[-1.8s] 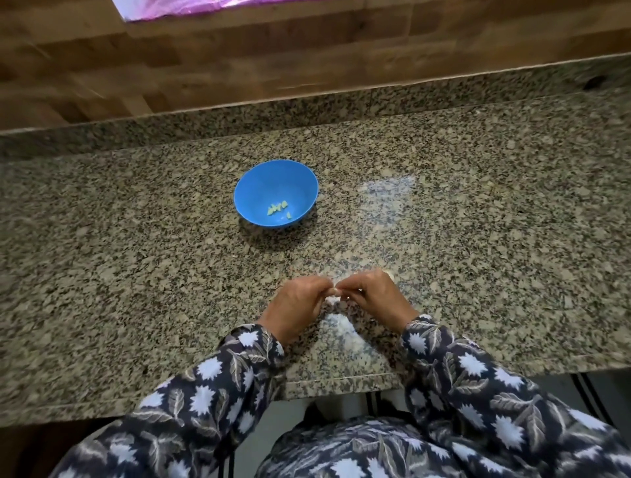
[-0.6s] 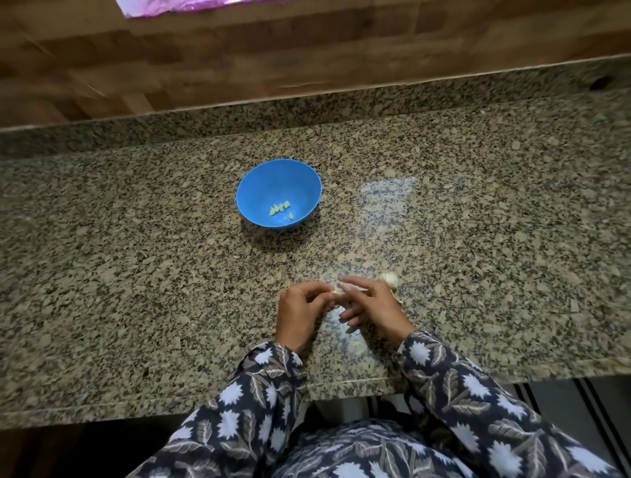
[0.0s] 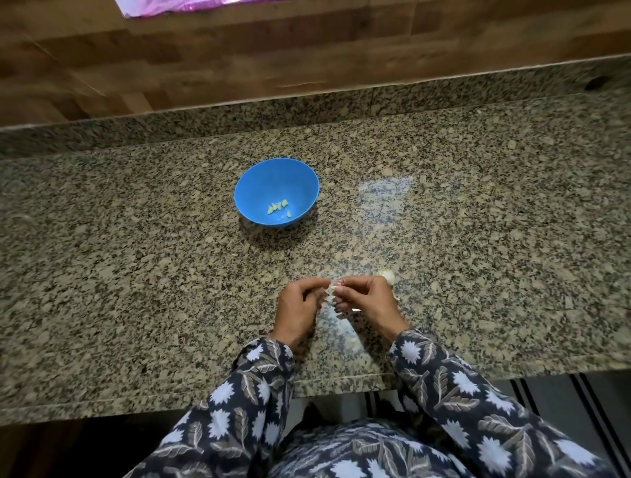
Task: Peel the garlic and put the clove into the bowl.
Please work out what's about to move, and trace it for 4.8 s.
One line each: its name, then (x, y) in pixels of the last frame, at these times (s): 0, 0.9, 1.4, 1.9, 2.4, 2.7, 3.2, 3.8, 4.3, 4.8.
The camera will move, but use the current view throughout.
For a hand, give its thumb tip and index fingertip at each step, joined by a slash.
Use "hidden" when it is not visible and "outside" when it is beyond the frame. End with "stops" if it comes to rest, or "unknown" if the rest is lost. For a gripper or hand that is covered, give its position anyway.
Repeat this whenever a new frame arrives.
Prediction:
small garlic clove: (331, 288) (334, 292) (334, 293) (337, 295) (336, 288) (338, 290) (329, 288) (332, 287) (225, 285) hidden
bits of garlic skin: hidden hidden hidden hidden hidden hidden (346, 286) (345, 293) (353, 298) (375, 296)
left hand: (321, 289)/(328, 277) (329, 289)/(337, 287) (330, 288)/(336, 290) (332, 295)/(342, 299) (331, 284)/(342, 292) (335, 285)/(342, 298) (328, 291)/(330, 273) (335, 290)/(327, 267) (237, 287)/(227, 270) (332, 298)/(312, 271)
right hand: (335, 291)/(332, 288) (339, 293)/(336, 293) (335, 293)/(335, 289) (339, 295)/(339, 287) (347, 292)/(342, 279) (338, 294)/(335, 283) (345, 290)/(344, 280) (349, 294)/(341, 283) (351, 295)/(352, 297) (375, 297)/(372, 297)

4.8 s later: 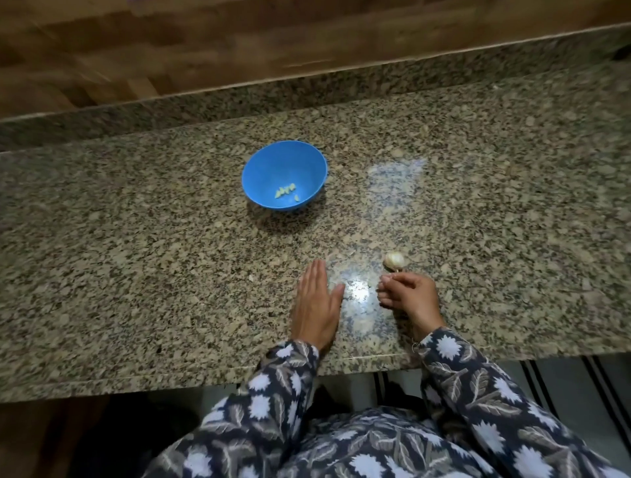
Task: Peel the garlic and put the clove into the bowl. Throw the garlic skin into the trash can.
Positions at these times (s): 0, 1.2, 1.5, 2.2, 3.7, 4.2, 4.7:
bits of garlic skin: (384, 279) (338, 295) (321, 305) outside hidden hidden hidden
left hand: (340, 281)/(320, 255) (293, 335)/(304, 317) (292, 325)/(295, 314) outside (100, 463)/(100, 453) outside (190, 314)/(192, 301)
right hand: (383, 279)/(380, 280) (336, 293)/(333, 296) (318, 304)/(317, 307) outside (107, 454)/(104, 474) outside (250, 276)/(245, 263)

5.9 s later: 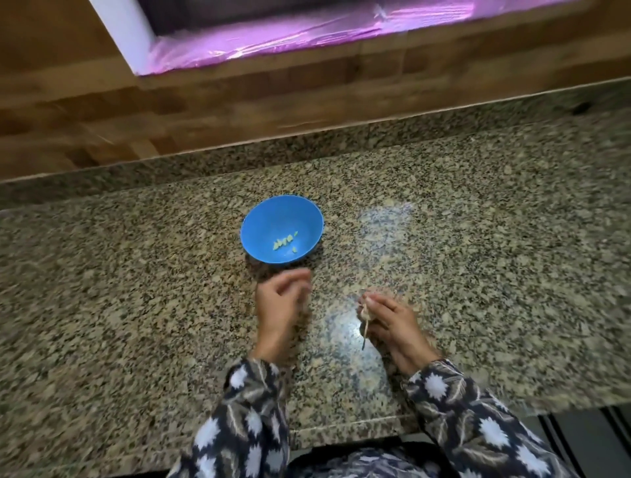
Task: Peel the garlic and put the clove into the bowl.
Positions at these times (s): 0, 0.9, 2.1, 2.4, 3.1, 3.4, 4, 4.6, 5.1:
garlic bulb with stem: (366, 311) (355, 313) (396, 307) stops
garlic clove: hidden hidden (323, 316) (327, 317) (335, 321) (336, 323) (336, 327) (337, 323) (334, 328)
left hand: (305, 283)/(309, 271) (349, 314)/(350, 302) (327, 318)/(325, 315) (329, 313)/(330, 312) (335, 319)/(336, 314) (334, 321)/(336, 319) (334, 313)/(329, 333) (330, 310)/(328, 327) (332, 321)/(340, 332)
right hand: (365, 302)/(359, 297) (359, 308)/(345, 301) (387, 308)/(393, 287) (350, 318)/(346, 310) (339, 323)/(334, 315) (338, 326)/(333, 330) (340, 328)/(333, 319) (340, 322)/(335, 332) (351, 321)/(350, 320)

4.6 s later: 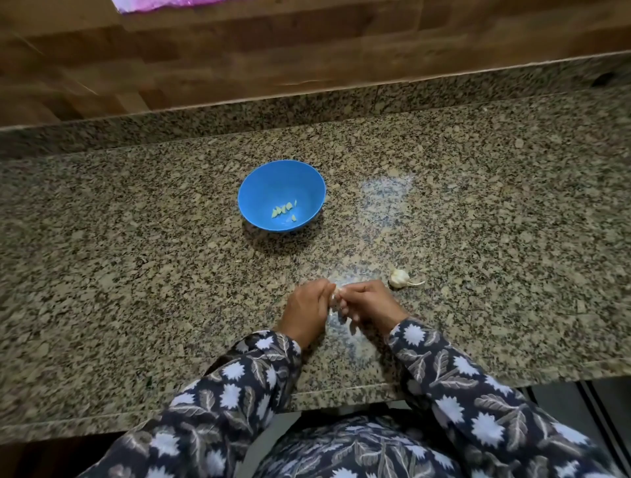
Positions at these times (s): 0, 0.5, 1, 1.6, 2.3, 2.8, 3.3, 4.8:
garlic clove: (336, 293) (332, 298) (332, 294) (341, 291) (340, 296) (345, 293) (341, 295) (247, 293)
left hand: (329, 280)/(327, 297) (331, 291)/(338, 302) (333, 295)/(337, 300) (337, 298)/(337, 287) (336, 301)/(335, 292) (338, 300)/(332, 290) (335, 295)/(336, 277) (367, 299)/(350, 267)
right hand: (339, 292)/(334, 302) (350, 292)/(349, 291) (346, 291)/(345, 289) (351, 294)/(351, 292) (348, 302)/(348, 295) (349, 297)/(348, 290) (347, 301)/(346, 292) (398, 301)/(388, 305)

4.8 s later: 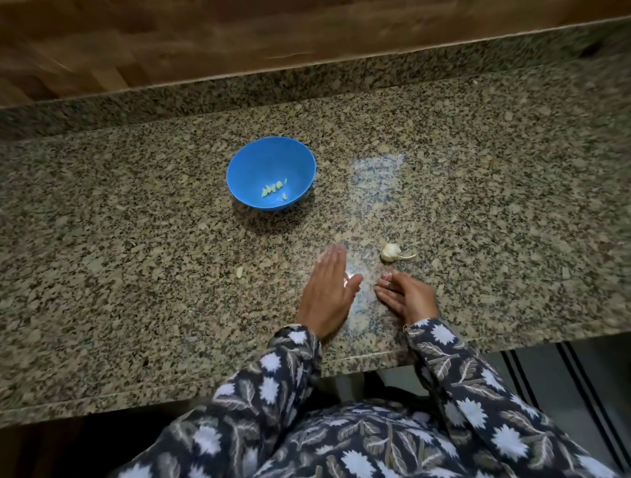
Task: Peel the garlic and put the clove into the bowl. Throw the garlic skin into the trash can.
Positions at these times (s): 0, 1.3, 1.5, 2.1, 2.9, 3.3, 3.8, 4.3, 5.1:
bits of garlic skin: (381, 279) (273, 300) (268, 304) (255, 389) outside outside outside hidden hidden
left hand: (360, 273)/(342, 243) (270, 307)/(273, 300) (269, 313)/(270, 305) (260, 394)/(255, 383) outside outside outside outside outside
right hand: (390, 274)/(381, 279) (327, 299)/(328, 285) (309, 327)/(310, 285) (323, 348)/(310, 339) outside outside outside outside/(109, 476) outside

